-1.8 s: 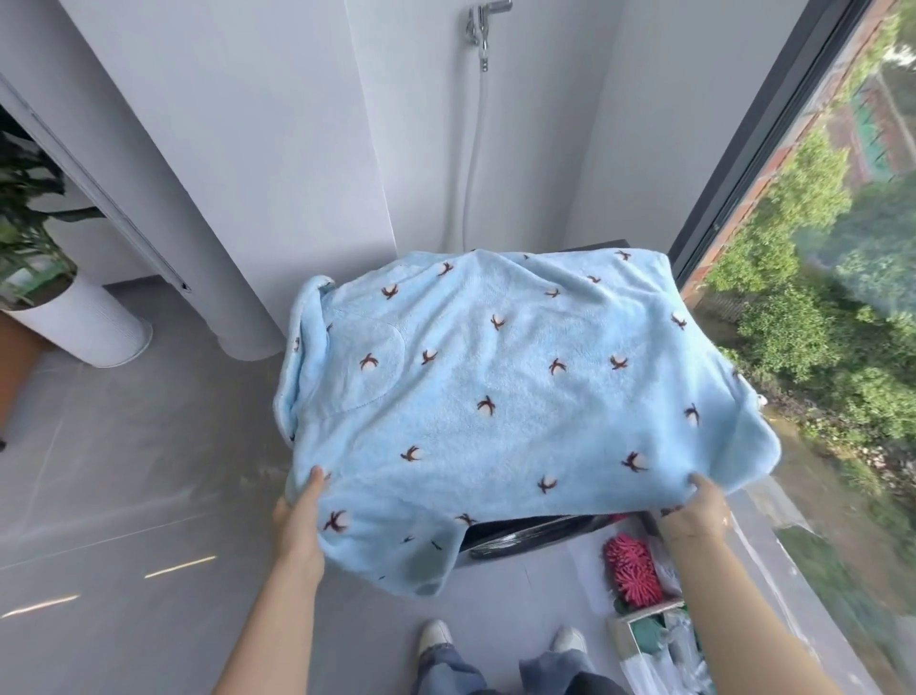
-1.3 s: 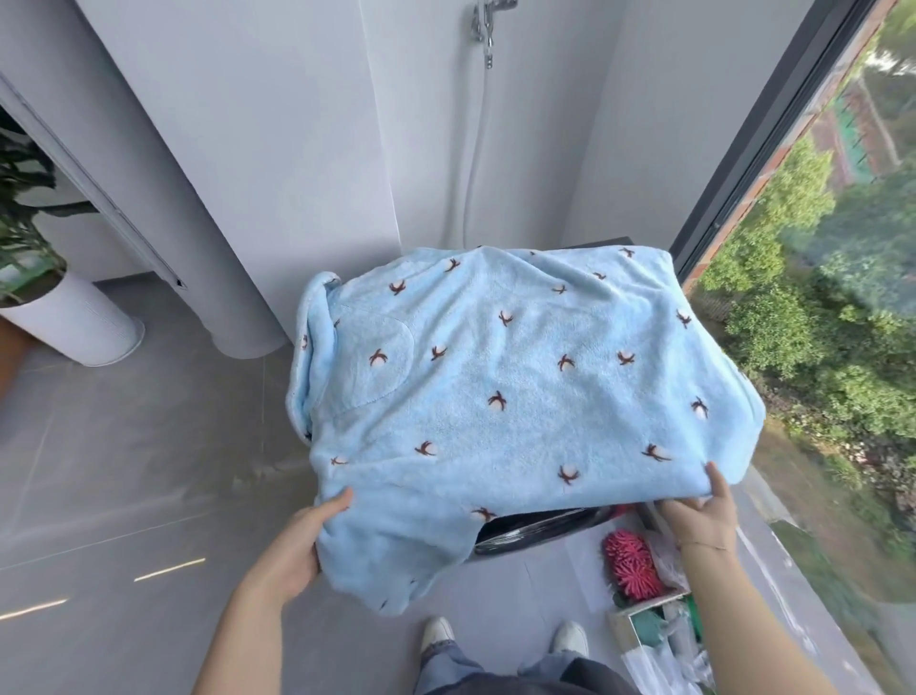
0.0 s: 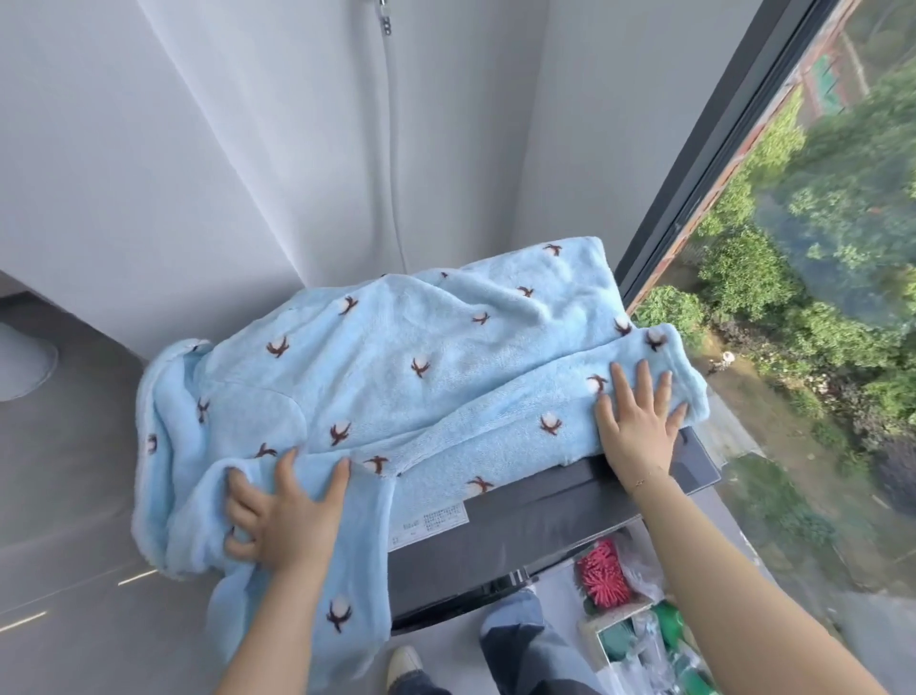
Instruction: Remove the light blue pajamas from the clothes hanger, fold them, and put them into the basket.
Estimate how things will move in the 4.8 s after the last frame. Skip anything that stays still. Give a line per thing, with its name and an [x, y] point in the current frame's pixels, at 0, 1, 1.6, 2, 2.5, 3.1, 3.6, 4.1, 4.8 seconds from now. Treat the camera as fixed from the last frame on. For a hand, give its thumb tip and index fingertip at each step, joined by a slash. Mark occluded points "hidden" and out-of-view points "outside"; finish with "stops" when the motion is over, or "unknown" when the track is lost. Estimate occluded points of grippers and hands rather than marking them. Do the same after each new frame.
light blue fleece pajama top: [415, 394] [378, 436] [387, 421] [418, 393] [422, 398] [424, 397] [423, 404] [428, 405] [443, 395]
left hand: [346, 462]/[298, 452] [273, 558]/[297, 544] [179, 372]/[236, 345] [270, 459]/[274, 447] [293, 492]/[283, 483] [178, 538]/[191, 551] [213, 507]/[221, 460] [339, 420]/[320, 393] [350, 391]/[338, 375]
right hand: [602, 395]/[615, 363] [440, 513]/[412, 527] [452, 465]/[458, 452] [551, 384]/[544, 380] [619, 378]/[628, 374] [370, 470]/[371, 421] [418, 468]/[407, 434] [646, 383]/[673, 355] [664, 317]/[674, 303]

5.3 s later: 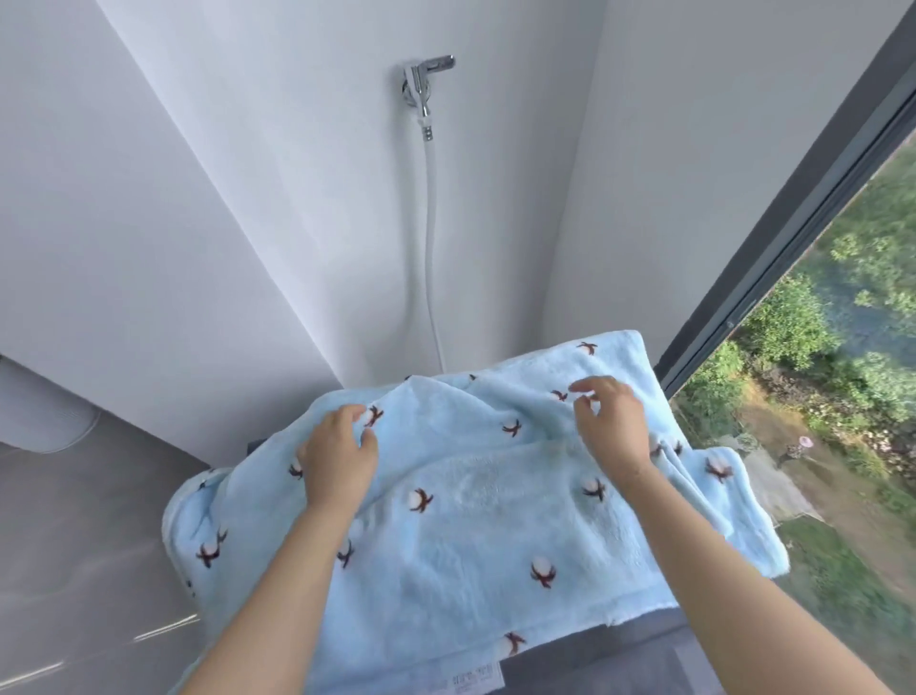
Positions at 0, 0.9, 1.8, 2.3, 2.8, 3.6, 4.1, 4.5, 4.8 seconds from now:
light blue fleece pajama top: [465, 509] [465, 480] [451, 520] [449, 516] [431, 536] [413, 557] [411, 585] [414, 580] [444, 546]
left hand: [364, 427]/[359, 412] [294, 379]/[306, 379] [316, 417]/[311, 428] [368, 368]/[368, 380] [383, 475]/[393, 480] [265, 515]/[270, 524] [296, 607]/[327, 525] [269, 615]/[250, 604] [320, 509]/[330, 462]
right hand: [583, 398]/[571, 391] [643, 318]/[641, 331] [496, 462]/[511, 487] [526, 450]/[506, 469] [527, 413]/[485, 420] [535, 418]/[539, 433] [611, 548]/[561, 483] [716, 503]/[669, 471] [666, 464]/[695, 456]

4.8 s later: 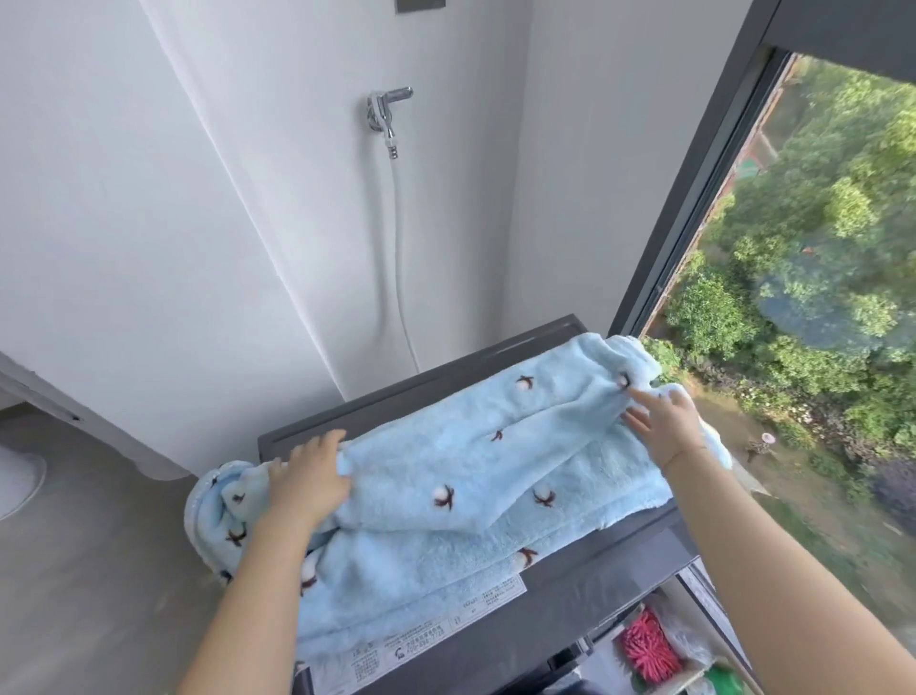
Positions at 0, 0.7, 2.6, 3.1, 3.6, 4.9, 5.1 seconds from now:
light blue fleece pajama top: [458, 487] [469, 485] [508, 471] [612, 431] [488, 468] [432, 509] [426, 503]
left hand: [345, 471]/[346, 433] [524, 436]/[496, 387] [638, 418]/[621, 387] [700, 307]/[736, 315] [377, 409]/[386, 414] [383, 564]/[361, 646] [354, 521]/[355, 535]
right hand: [627, 385]/[647, 380] [638, 356]/[668, 359] [693, 387]/[690, 392] [788, 315]/[765, 321] [478, 369]/[442, 376] [393, 430]/[398, 410] [391, 434]/[399, 434]

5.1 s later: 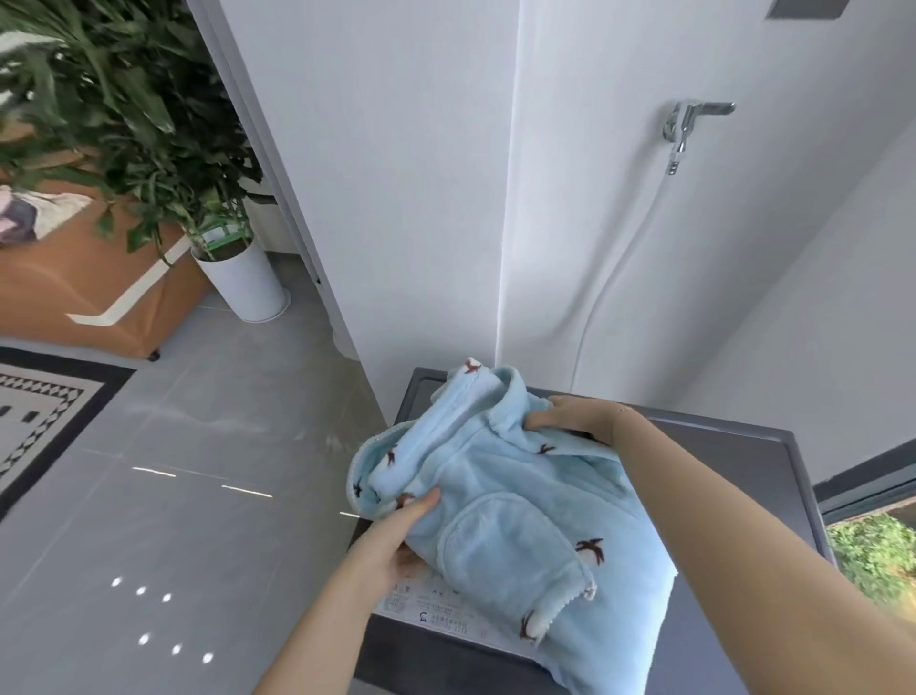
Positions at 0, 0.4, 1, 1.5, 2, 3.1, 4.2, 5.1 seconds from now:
light blue fleece pajama top: [515, 516] [533, 416] [531, 513] [523, 528] [518, 528] [519, 551] outside hidden
left hand: [450, 488]/[443, 496] [483, 377]/[472, 357] [391, 554]/[429, 540] [438, 572]/[424, 544] [442, 541]/[451, 547] [459, 453]/[449, 474] outside unknown
right hand: [519, 435]/[526, 439] [584, 374]/[583, 360] [639, 616]/[609, 570] [659, 581]/[604, 671] [566, 608]/[593, 595] [644, 565]/[631, 598] outside unknown

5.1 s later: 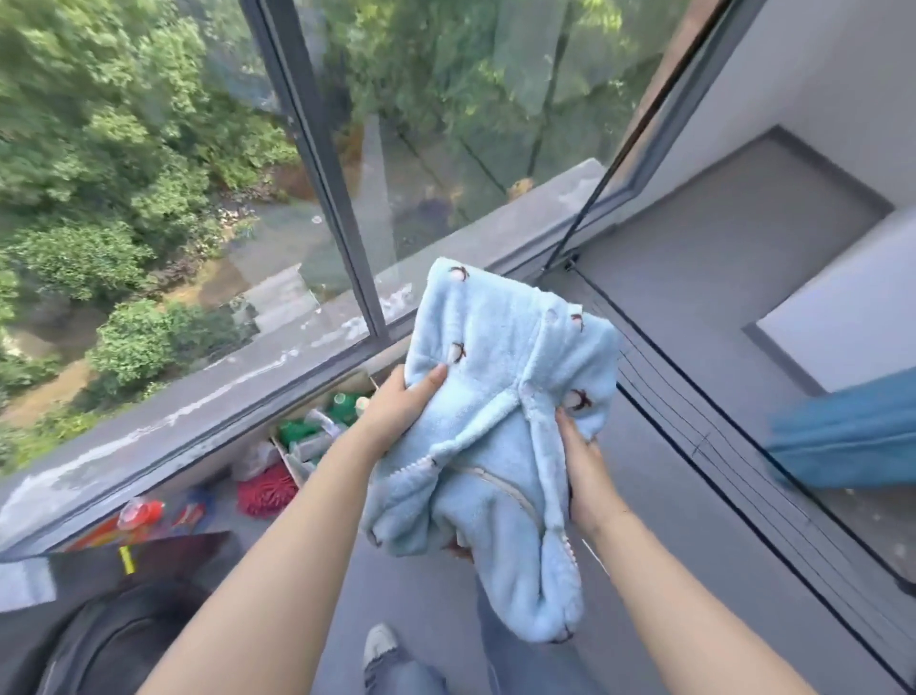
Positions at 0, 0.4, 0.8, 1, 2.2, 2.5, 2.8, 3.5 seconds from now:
light blue fleece pajama top: [494, 437] [495, 425] [492, 419] [490, 419] [504, 432] [479, 424] [485, 424] [514, 423]
left hand: [447, 366]/[435, 369] [494, 377]/[490, 339] [486, 380]/[478, 341] [489, 380]/[481, 341] [391, 433]/[394, 418] [372, 513]/[389, 496] [390, 395]/[375, 387] [460, 397]/[435, 370]
right hand: [550, 403]/[541, 412] [533, 401]/[555, 364] [519, 396]/[542, 367] [520, 397]/[546, 366] [612, 540]/[628, 525] [527, 603]/[524, 572] [587, 464]/[585, 460] [572, 433]/[593, 426]

